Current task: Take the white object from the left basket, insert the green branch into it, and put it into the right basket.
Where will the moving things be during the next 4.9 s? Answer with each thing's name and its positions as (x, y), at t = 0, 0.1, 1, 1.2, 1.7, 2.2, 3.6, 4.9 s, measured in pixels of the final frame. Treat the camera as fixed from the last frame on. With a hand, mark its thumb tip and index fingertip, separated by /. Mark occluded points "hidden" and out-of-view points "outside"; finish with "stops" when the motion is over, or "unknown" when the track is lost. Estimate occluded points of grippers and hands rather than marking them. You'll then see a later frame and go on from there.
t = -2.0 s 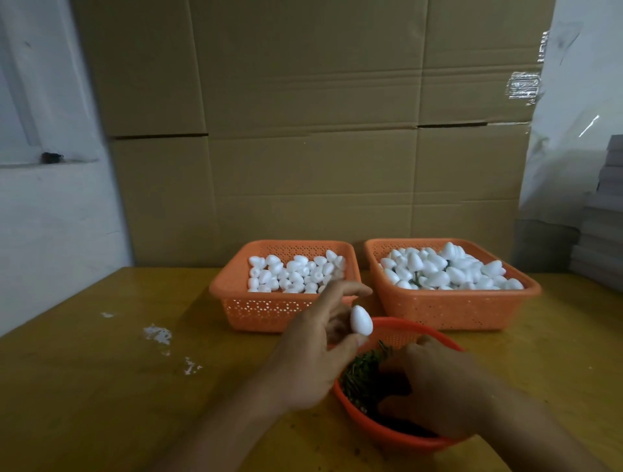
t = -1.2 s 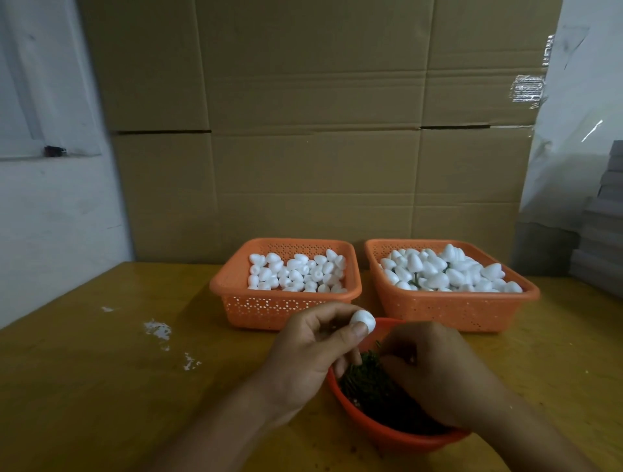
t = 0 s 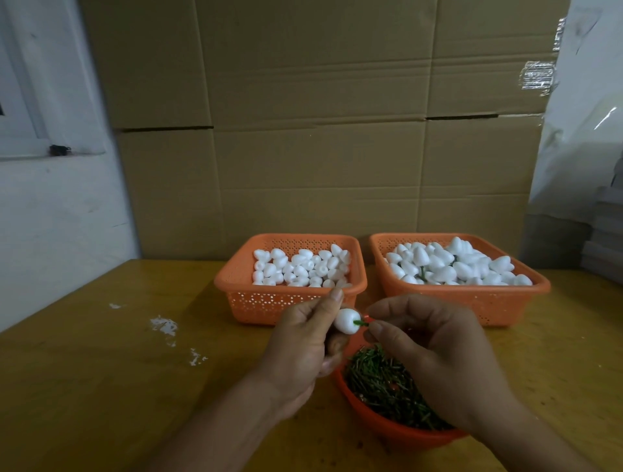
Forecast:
white foam bud: (347, 320) (347, 321) (360, 308) (362, 305) (361, 304) (366, 298) (449, 246) (450, 246)
left hand: (342, 292)/(361, 325) (341, 292)/(361, 326) (365, 318)/(377, 308) (370, 318)/(379, 306) (371, 312)/(381, 321) (378, 314)/(389, 308) (381, 330)/(347, 362) (295, 290)/(300, 275)
right hand: (370, 330)/(367, 320) (367, 334)/(365, 317) (366, 330)/(366, 334) (365, 328)/(365, 334) (360, 327)/(355, 338) (375, 320)/(362, 324) (457, 236)/(461, 264) (382, 331)/(385, 322)

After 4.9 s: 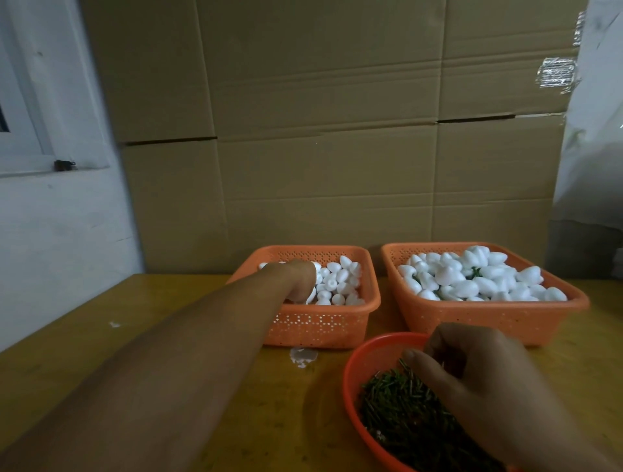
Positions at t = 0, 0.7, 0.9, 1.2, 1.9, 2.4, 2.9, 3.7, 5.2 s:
white foam bud: hidden (329, 263) (353, 265) (385, 306) (386, 342) (371, 324) (358, 324) (367, 331) (383, 327)
small green stem: hidden hidden hidden hidden hidden hidden (403, 348) (390, 333) (393, 349)
left hand: (303, 306)/(308, 290) (329, 267)/(332, 259) (350, 272)/(355, 259) (383, 319)/(395, 284) (392, 334)/(398, 322) (372, 323)/(390, 326) (351, 313)/(375, 308) (366, 304)/(381, 332) (391, 331)/(397, 336)
right hand: (402, 361)/(405, 349) (403, 357)/(424, 372) (400, 358)/(428, 377) (401, 378)/(418, 383) (410, 434)/(399, 419) (412, 399)/(402, 398) (403, 370)/(395, 365) (403, 361)/(396, 336) (383, 350)/(380, 363)

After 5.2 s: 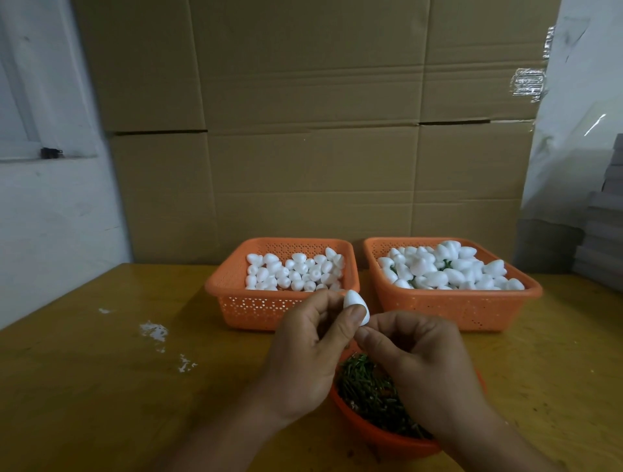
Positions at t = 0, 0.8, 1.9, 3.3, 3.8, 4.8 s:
white foam bud: (356, 307) (411, 261) (433, 257) stops
white foam bud: hidden hidden hidden hidden (327, 263) (369, 330)
left hand: (362, 310)/(368, 315) (355, 311)/(377, 307) (358, 315)/(367, 346) (311, 296)/(313, 290) (324, 273)/(326, 259) (376, 354)/(384, 319)
right hand: (356, 327)/(352, 337) (415, 279)/(411, 282) (449, 260)/(425, 243) (386, 356)/(367, 350) (386, 357)/(364, 327) (372, 386)/(378, 385)

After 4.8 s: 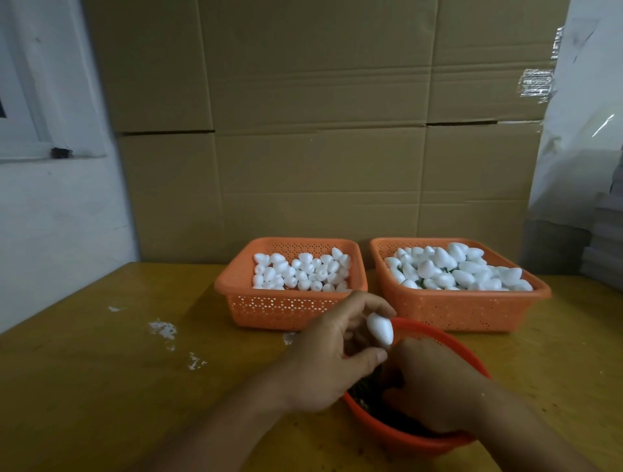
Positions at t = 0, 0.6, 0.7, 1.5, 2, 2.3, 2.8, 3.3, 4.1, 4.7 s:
white foam bud: (380, 330) (354, 300) (354, 302) (365, 318) (371, 325) (377, 311) (377, 302) (373, 303) (439, 246) (473, 255)
small green stem: hidden hidden hidden (380, 317) (382, 327) (387, 324) hidden hidden (441, 261) hidden
left hand: (387, 353)/(394, 319) (351, 295)/(365, 277) (349, 294)/(366, 288) (368, 298)/(371, 315) (378, 309)/(371, 321) (378, 315)/(388, 314) (379, 305)/(388, 301) (380, 307)/(384, 308) (394, 337)/(398, 323) (376, 337)/(401, 335)
right hand: (382, 386)/(387, 384) (380, 351)/(386, 355) (384, 341)/(394, 349) (384, 327)/(390, 332) (385, 341)/(380, 335) (387, 337)/(388, 340) (380, 326)/(376, 330) (381, 326)/(370, 335) (441, 262)/(441, 264) (483, 267)/(481, 280)

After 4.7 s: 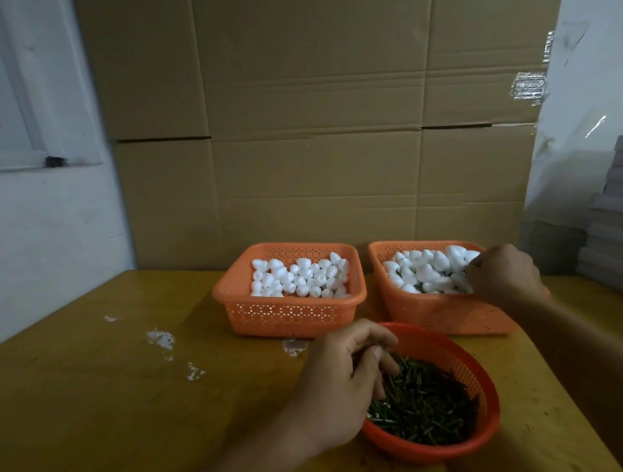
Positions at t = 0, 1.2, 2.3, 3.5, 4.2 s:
white foam bud: hidden hidden (311, 251) (350, 313) (342, 315)
left hand: (376, 344)/(401, 342) (277, 296)/(279, 287) (309, 261)/(313, 246) (354, 320)/(369, 314) (339, 302)/(352, 316)
right hand: (481, 270)/(479, 283) (390, 347)/(381, 338) (387, 350)/(383, 342) (378, 385)/(382, 386) (379, 370)/(395, 384)

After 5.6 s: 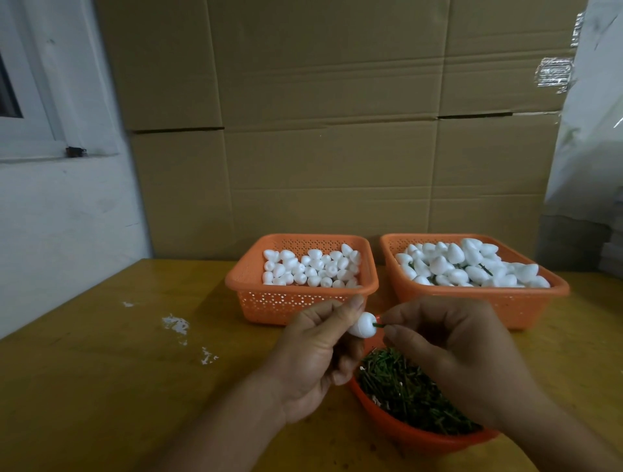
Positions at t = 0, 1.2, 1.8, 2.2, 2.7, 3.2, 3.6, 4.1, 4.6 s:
white foam bud: (363, 325) (366, 310) (363, 306) (402, 268) (467, 243) (467, 245) hidden hidden hidden
small green stem: (379, 325) (377, 322) (375, 325) (410, 281) hidden hidden hidden hidden hidden
left hand: (367, 302)/(365, 330) (376, 304)/(381, 320) (375, 306)/(381, 331) (372, 312)/(386, 302) (386, 336)/(392, 319) (356, 324)/(385, 321) (325, 311)/(349, 289) (312, 268)/(319, 261) (316, 287)/(316, 270)
right hand: (385, 332)/(380, 330) (375, 328)/(377, 339) (370, 329)/(367, 334) (407, 286)/(406, 293) (480, 250)/(475, 262) (495, 251)/(479, 255) (437, 309)/(416, 289) (406, 338)/(391, 319) (400, 345)/(386, 329)

